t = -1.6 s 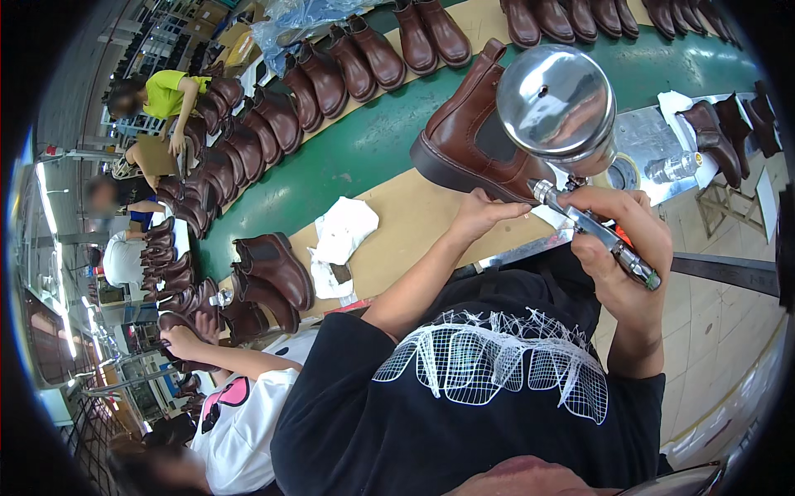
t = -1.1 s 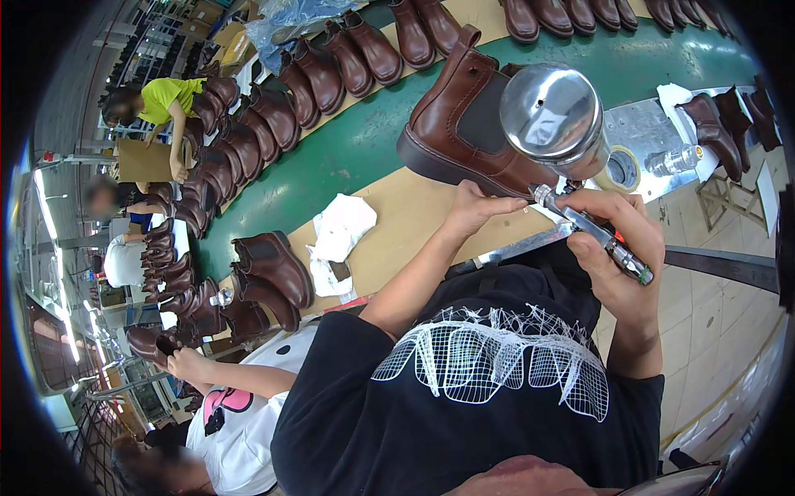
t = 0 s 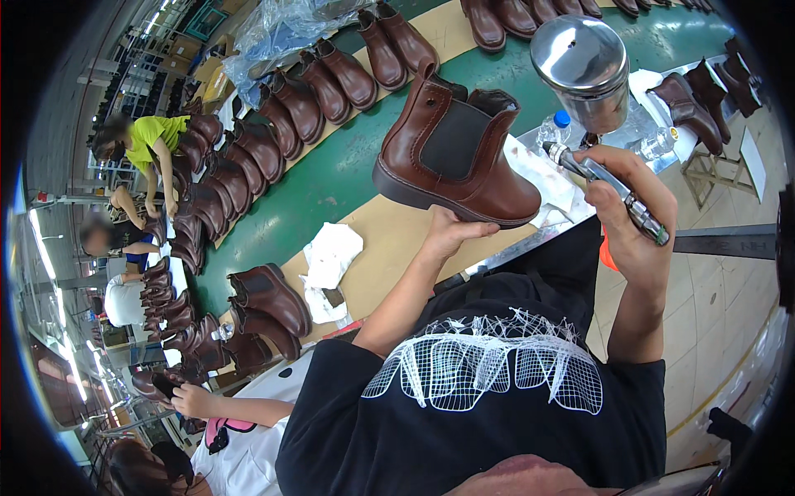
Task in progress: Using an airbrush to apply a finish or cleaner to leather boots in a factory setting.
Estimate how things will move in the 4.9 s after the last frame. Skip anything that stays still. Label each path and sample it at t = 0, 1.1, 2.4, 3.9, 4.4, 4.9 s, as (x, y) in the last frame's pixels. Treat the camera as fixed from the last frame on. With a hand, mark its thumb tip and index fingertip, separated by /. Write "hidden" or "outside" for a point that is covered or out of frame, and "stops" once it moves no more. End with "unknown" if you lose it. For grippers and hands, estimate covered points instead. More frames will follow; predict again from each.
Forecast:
metal airbrush with paint cup: (586, 130) (654, 133) (646, 123) (497, 190) (496, 240) (512, 241)
brown leather ankle boot: (453, 155) (450, 125) (463, 35) stops
brown leather ankle boot: (407, 40) (407, 40) (398, 29) (413, 219) (406, 228) (406, 225)
left hand: (496, 227)/(487, 190) (429, 137)/(476, 131) (411, 42)/(420, 52) (397, 219)/(448, 211) (400, 225)/(449, 220) (394, 219)/(447, 210)
right hand: (589, 183)/(587, 159) (662, 172)/(649, 162) (654, 149)/(642, 146) (505, 258)/(512, 213) (505, 307)/(511, 268) (516, 299)/(522, 269)

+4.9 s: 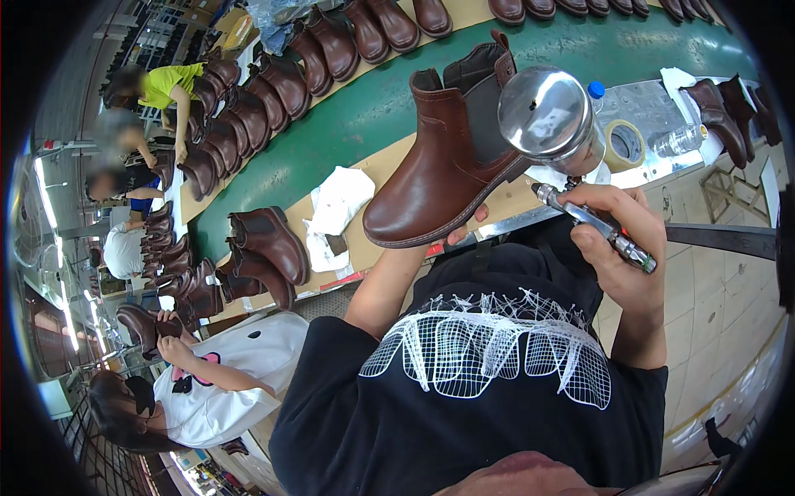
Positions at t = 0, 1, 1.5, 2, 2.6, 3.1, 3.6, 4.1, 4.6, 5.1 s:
metal airbrush with paint cup: (566, 174) (605, 138) (616, 106) (613, 99) (598, 100) (657, 113) (594, 158) (581, 160) (590, 108) (577, 105)
brown leather ankle boot: (443, 155) (463, 170) (466, 177) (491, 168) (500, 174) (478, 157) (445, 143) (442, 143) (470, 166) (481, 163)
left hand: (427, 152)/(485, 151) (433, 162)/(485, 166) (431, 167)/(485, 167) (463, 163)/(524, 169) (474, 169)/(528, 181) (448, 160)/(513, 164) (412, 158)/(462, 138) (411, 158)/(460, 139) (442, 167)/(493, 161) (463, 171)/(511, 168)
right hand: (566, 238)/(573, 206) (602, 198)/(609, 172) (613, 154)/(612, 131) (536, 164)/(596, 89) (528, 166)/(589, 94) (614, 146)/(634, 110) (601, 216)/(591, 187) (589, 216)/(582, 191) (530, 180)/(566, 111) (550, 160)/(563, 119)

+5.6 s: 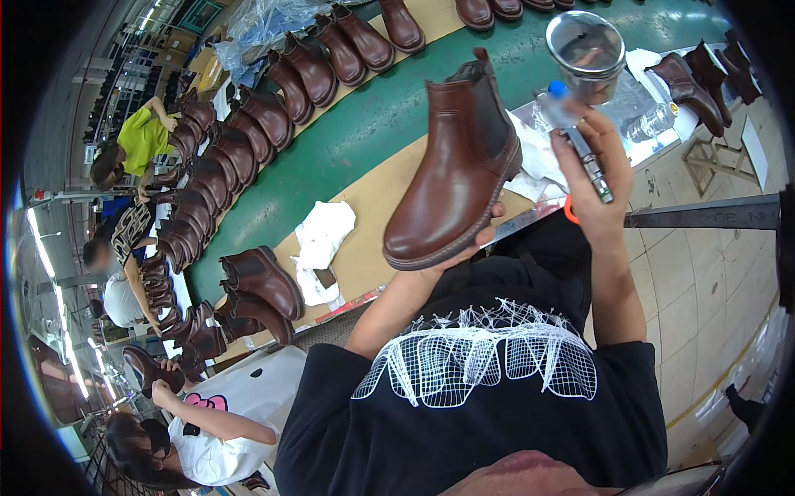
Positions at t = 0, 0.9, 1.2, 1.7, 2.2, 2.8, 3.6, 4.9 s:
metal airbrush with paint cup: (581, 97) (611, 126) (615, 129) (619, 131) (612, 121) stops
brown leather ankle boot: (453, 170) (438, 170) (456, 160) (480, 171) (486, 183) (479, 187) (476, 187) (462, 164)
left hand: (432, 181)/(487, 174) (418, 200)/(463, 194) (435, 192)/(475, 187) (448, 195)/(496, 197) (471, 189)/(514, 187) (461, 197)/(505, 194) (450, 194)/(507, 195) (432, 178)/(465, 161)
right hand: (561, 143)/(566, 108) (597, 147)/(618, 140) (600, 155)/(618, 146) (607, 162)/(628, 159) (568, 190)/(569, 180) (521, 185)/(522, 176) (530, 183)/(531, 177) (621, 183)/(635, 172)

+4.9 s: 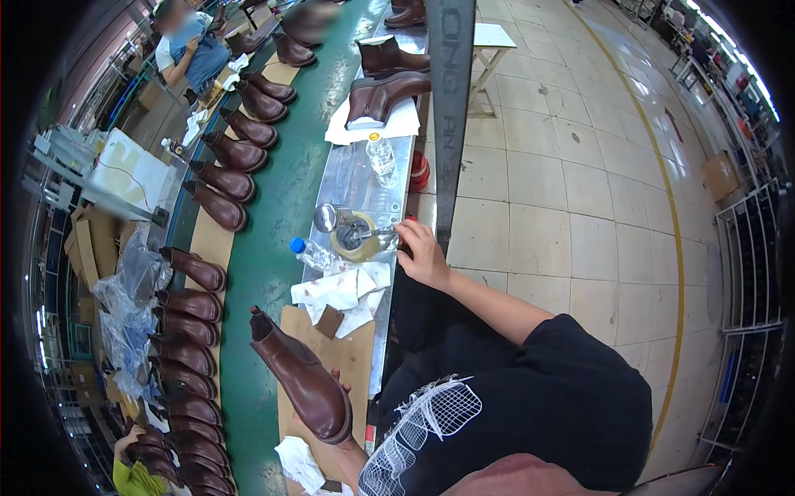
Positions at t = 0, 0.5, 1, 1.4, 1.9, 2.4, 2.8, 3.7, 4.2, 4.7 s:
metal airbrush with paint cup: (345, 227) (343, 220) (369, 175) (293, 280) (337, 209) (361, 211) (337, 231) stops
brown leather ankle boot: (302, 378) (297, 372) (278, 341) (261, 353) (292, 360) (310, 364) (318, 366) (316, 365) (317, 369) (320, 377)
small brown square pad: (329, 321) (329, 321) (329, 321) (329, 321) (329, 321) (329, 321) (329, 321) (330, 376) (336, 376) (336, 381)
left hand: (296, 407)/(303, 372) (291, 397)/(301, 366) (293, 383)/(299, 343) (308, 376)/(266, 365) (323, 394)/(310, 368) (309, 391)/(322, 358) (321, 394)/(331, 372) (332, 395)/(316, 386) (338, 397)/(317, 387) (336, 406)/(324, 386)
right hand: (402, 248)/(400, 229) (381, 235)/(378, 226) (409, 190)/(391, 184) (349, 270)/(330, 252) (367, 218)/(362, 210) (384, 225)/(391, 203) (384, 281)/(374, 261) (339, 369)/(320, 366) (350, 363)/(329, 365) (356, 370)/(334, 372)

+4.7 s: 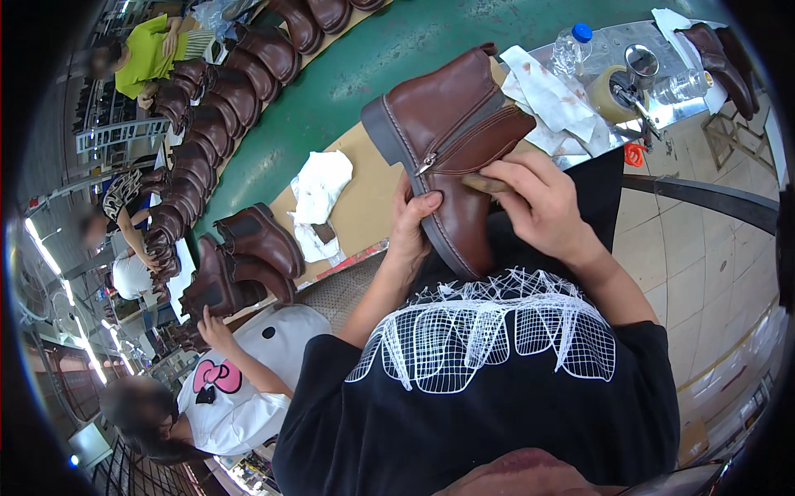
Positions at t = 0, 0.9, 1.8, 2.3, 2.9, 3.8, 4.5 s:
metal airbrush with paint cup: (637, 82) (637, 82) (637, 82) (667, 82) (716, 154) (552, 175) (519, 179)
brown leather ankle boot: (450, 149) (456, 152) (461, 149) (405, 117) (409, 88) (398, 95) (397, 91)
small brown square pad: (484, 184) (493, 185) (548, 116) stops
left hand: (436, 196)/(435, 159) (438, 197)/(433, 160) (443, 217)/(438, 166) (450, 190)/(421, 145) (465, 145)/(436, 110) stops
right hand: (508, 193)/(496, 174) (510, 196)/(503, 176) (640, 152)/(648, 148) (660, 125)/(667, 118) (652, 164)/(646, 112) (555, 198)/(553, 153) (541, 210)/(539, 164)

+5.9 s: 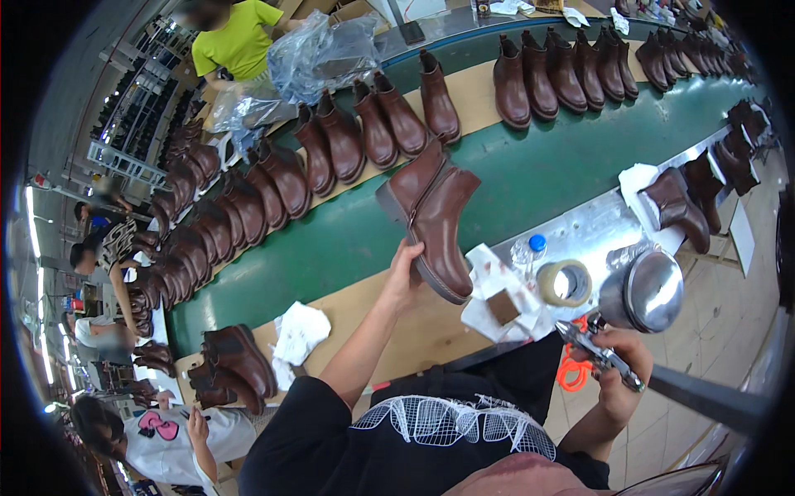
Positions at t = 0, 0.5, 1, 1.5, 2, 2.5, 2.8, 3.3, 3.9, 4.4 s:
metal airbrush with paint cup: (617, 316) (634, 273) (630, 269) (623, 280) (594, 334) (480, 349) (497, 346) (483, 366) (451, 379) (491, 355)
brown leather ankle boot: (432, 213) (462, 86) (476, 99) stops
brown leather ankle boot: (439, 99) (439, 99) (440, 103) (436, 97) (415, 172) (401, 248) (397, 254) (399, 249) (388, 244) (379, 243)
left hand: (417, 241)/(423, 235) (462, 118)/(480, 126) (442, 123)/(446, 139) (428, 119)/(426, 127) (354, 213)/(423, 203) (376, 301)/(403, 280) (374, 311)/(399, 289) (396, 322)/(407, 296) (417, 331)/(399, 292) (412, 332)/(385, 292)
right hand: (606, 375)/(598, 339) (632, 319)/(623, 298) (627, 315)/(619, 295) (614, 330)/(609, 305) (575, 390)/(575, 352) (464, 402)/(469, 372) (476, 395)/(484, 368) (464, 411)/(471, 389) (443, 417)/(447, 398) (472, 398)/(476, 376)

